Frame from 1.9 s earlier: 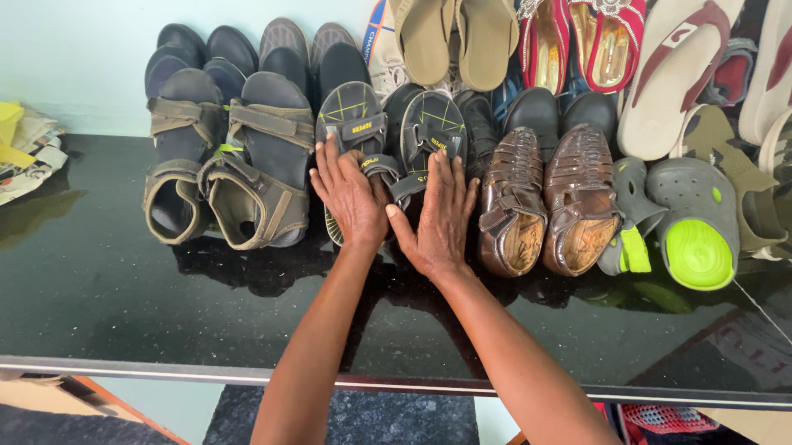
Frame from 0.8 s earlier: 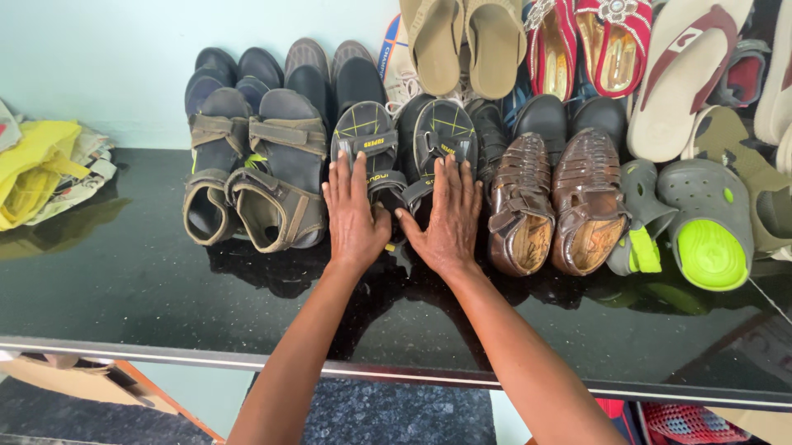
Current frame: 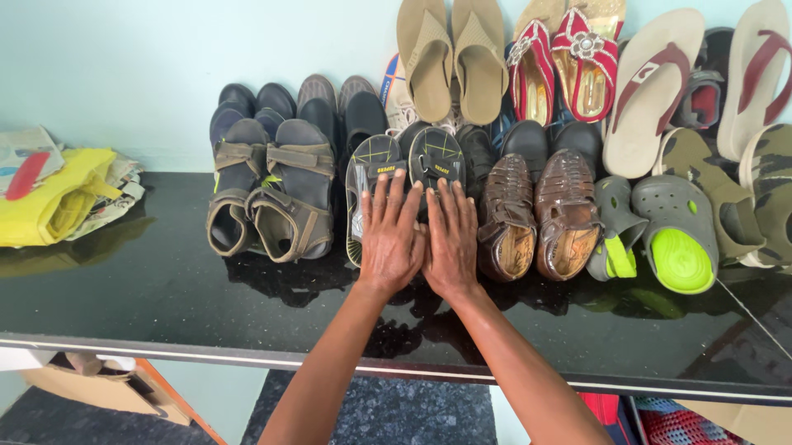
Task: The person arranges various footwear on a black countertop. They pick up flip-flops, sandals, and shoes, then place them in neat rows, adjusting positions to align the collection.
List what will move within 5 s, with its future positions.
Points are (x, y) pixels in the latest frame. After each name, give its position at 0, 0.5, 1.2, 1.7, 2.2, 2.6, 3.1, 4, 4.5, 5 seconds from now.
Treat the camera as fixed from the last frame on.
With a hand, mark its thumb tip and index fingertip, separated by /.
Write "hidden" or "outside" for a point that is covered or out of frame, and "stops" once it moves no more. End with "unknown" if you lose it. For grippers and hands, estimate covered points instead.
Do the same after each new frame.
grey and lime clog (right foot): (676, 232) (676, 232) (676, 232) (676, 232) (676, 232) (676, 232) (699, 228) (766, 212) stops
olive camouflage shoe (left foot): (710, 192) (710, 192) (710, 192) (710, 192) (710, 192) (710, 192) (710, 192) (710, 192) (726, 197) (757, 187)
left hand: (418, 227)/(415, 184) (491, 239)/(491, 200) (522, 246)/(523, 210) (520, 256)/(527, 213) (618, 258)/(628, 217) (606, 270)/(627, 224) (635, 260)/(627, 220) (697, 295)/(720, 231) (691, 293)/(719, 232) (678, 292)/(705, 231)
right hand: (421, 227)/(432, 190) (498, 236)/(503, 202) (526, 245)/(543, 210) (606, 245)/(639, 218) (606, 248)/(633, 218) (675, 256)/(714, 223) (712, 258)/(734, 229) (732, 260)/(782, 227) (743, 252)/(770, 257) (753, 247)/(779, 257)

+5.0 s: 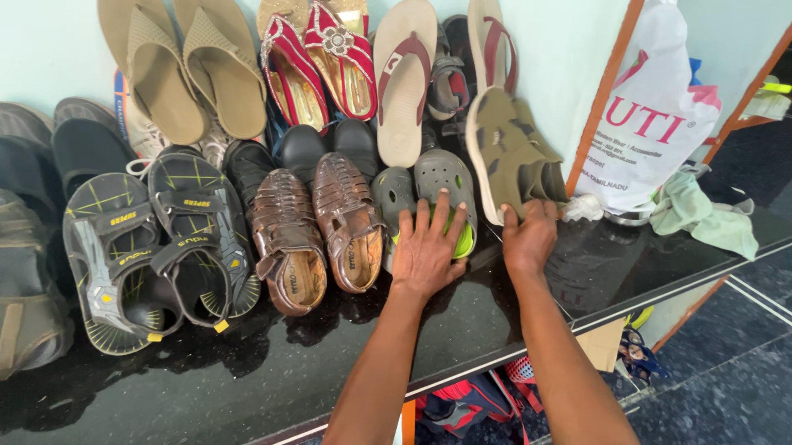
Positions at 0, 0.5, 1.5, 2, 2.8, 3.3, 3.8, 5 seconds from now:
grey and lime clog (left foot): (394, 205) (394, 205) (394, 205) (396, 195) (398, 183) (398, 178) (400, 191) (400, 191)
left hand: (459, 266)/(461, 205) (453, 234)/(466, 199) (453, 245)/(457, 193) (428, 215)/(418, 186) (420, 211)/(416, 189) (421, 214)/(416, 183) (438, 250)/(455, 209) (444, 249)/(446, 219)
right hand: (504, 207)/(522, 211) (491, 209)/(511, 209) (470, 216)/(475, 187) (464, 217)/(466, 187) (463, 217)/(472, 184) (462, 219)/(468, 184) (467, 214)/(475, 181) (420, 113)/(423, 112)

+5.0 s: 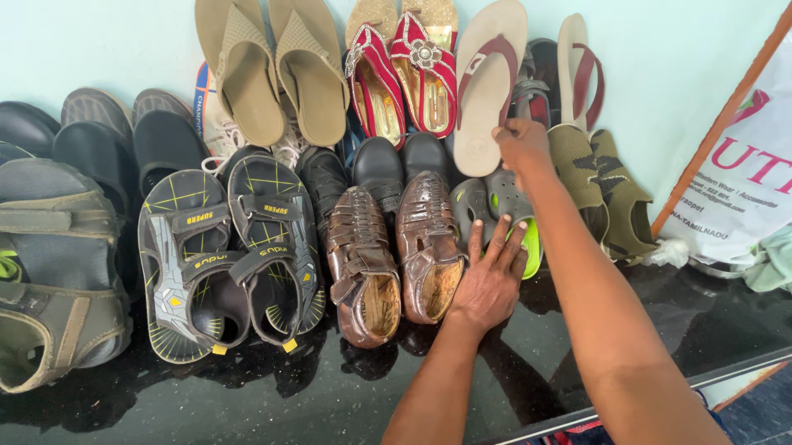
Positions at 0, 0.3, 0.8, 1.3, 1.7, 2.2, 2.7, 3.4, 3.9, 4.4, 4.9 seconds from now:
beige and maroon flip-flop (left foot): (488, 89) (557, 53) (576, 54) (562, 66) (546, 76) (540, 81) stops
beige and maroon flip-flop (right foot): (578, 74) (578, 74) (578, 74) (578, 74) (578, 74) (578, 74) (582, 79) (593, 69) (592, 74) (590, 75) (595, 71)
right hand: (495, 130)/(497, 129) (565, 68)/(565, 68) (592, 64)/(592, 67) (578, 78)/(583, 82) (564, 90)/(569, 84) (552, 92)/(569, 79) (587, 102)/(601, 102) (594, 98)/(592, 89) (588, 106)/(595, 105) (586, 112)/(595, 114) (594, 104)/(597, 97)

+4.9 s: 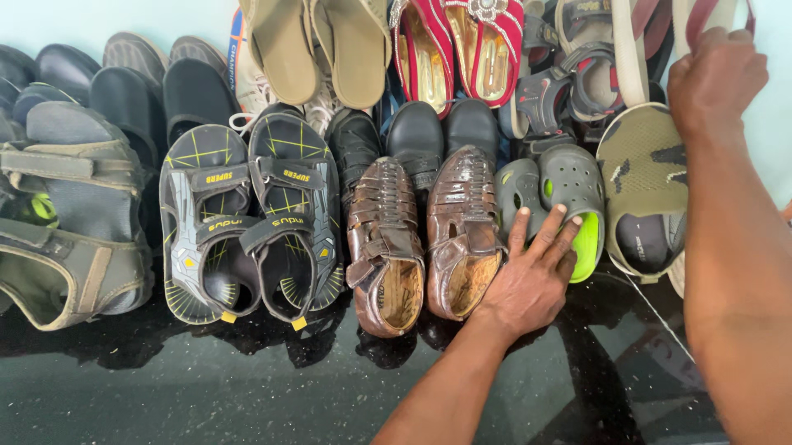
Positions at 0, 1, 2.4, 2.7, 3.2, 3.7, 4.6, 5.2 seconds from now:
olive camouflage shoe (right foot): (677, 269) (677, 269) (677, 269) (677, 269) (736, 258) (735, 261) (751, 197) (785, 198)
beige and maroon flip-flop (right foot): (710, 27) (710, 18) (696, 68) (689, 66) stops
left hand: (560, 286)/(565, 253) (561, 287)/(565, 253) (559, 288)/(566, 250) (567, 283)/(578, 248) (568, 282)/(582, 248) (565, 286)/(581, 249) (581, 287)/(599, 250) (642, 193)/(670, 148)
right hand: (699, 72)/(705, 63) (673, 67)/(685, 57) (719, 73)/(708, 68) (740, 100)/(742, 71) (731, 271)/(743, 243) (720, 243)/(726, 254) (679, 248)/(700, 243) (683, 262)/(683, 237)

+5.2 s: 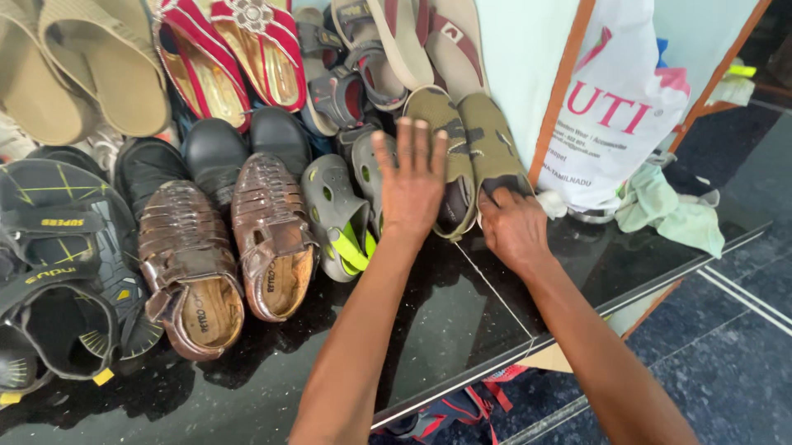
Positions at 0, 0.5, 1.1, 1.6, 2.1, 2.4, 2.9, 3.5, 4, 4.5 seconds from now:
brown leather shoe (left foot): (189, 269) (189, 269) (189, 269) (189, 269) (189, 269) (189, 269) (189, 269) (196, 263) (216, 241) (208, 248)
brown leather shoe (right foot): (272, 236) (272, 236) (272, 236) (272, 236) (272, 236) (272, 236) (263, 251) (271, 248) (284, 225) (284, 230)
olive camouflage shoe (right foot): (494, 151) (490, 142) (486, 146) (482, 156) (466, 187) stops
left hand: (434, 168)/(440, 126) (447, 171)/(448, 138) (462, 198)/(459, 149) (431, 238)/(438, 191) (319, 307)/(315, 256) (264, 356)/(255, 298) (227, 372)/(184, 318) (215, 378)/(198, 321) (229, 345)/(185, 289) (233, 362)/(202, 313)
right hand: (487, 219)/(481, 198) (486, 206)/(479, 188) (484, 209)/(489, 179) (498, 205)/(501, 182) (484, 248)/(483, 225) (379, 316)/(370, 283) (251, 363)/(273, 286) (248, 355)/(263, 333) (268, 328)/(280, 314) (278, 334)/(287, 304)

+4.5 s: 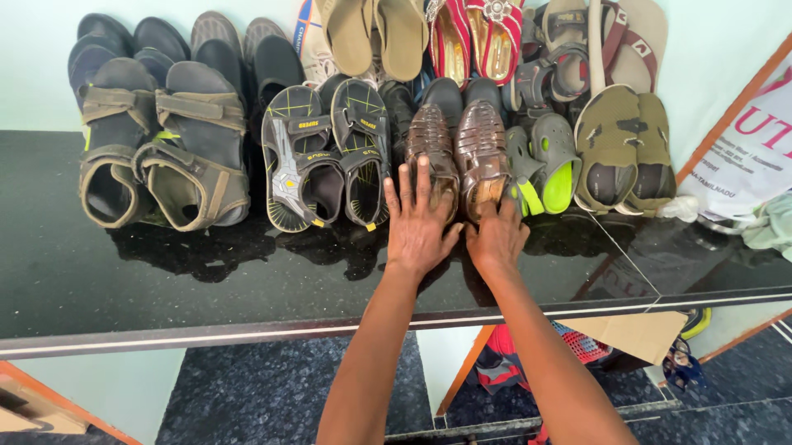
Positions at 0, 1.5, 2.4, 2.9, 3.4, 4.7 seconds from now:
black and yellow sandal (left foot): (301, 158) (301, 158) (301, 158) (301, 158) (301, 158) (285, 150)
grey and lime clog (left foot): (522, 171) (515, 137) (512, 156) stops
grey and lime clog (right foot): (556, 162) (559, 141) (552, 146) (553, 151) (535, 156) (535, 156)
left hand: (458, 227)/(447, 190) (537, 157)/(534, 131) (520, 168)/(517, 140) (422, 181)/(400, 136) (314, 200)/(280, 167) (290, 194)/(231, 153)
right hand: (467, 228)/(480, 208) (556, 160)/(553, 165) (572, 158)/(570, 177) (565, 167)/(564, 187) (386, 209)/(385, 198) (356, 194)/(359, 152)

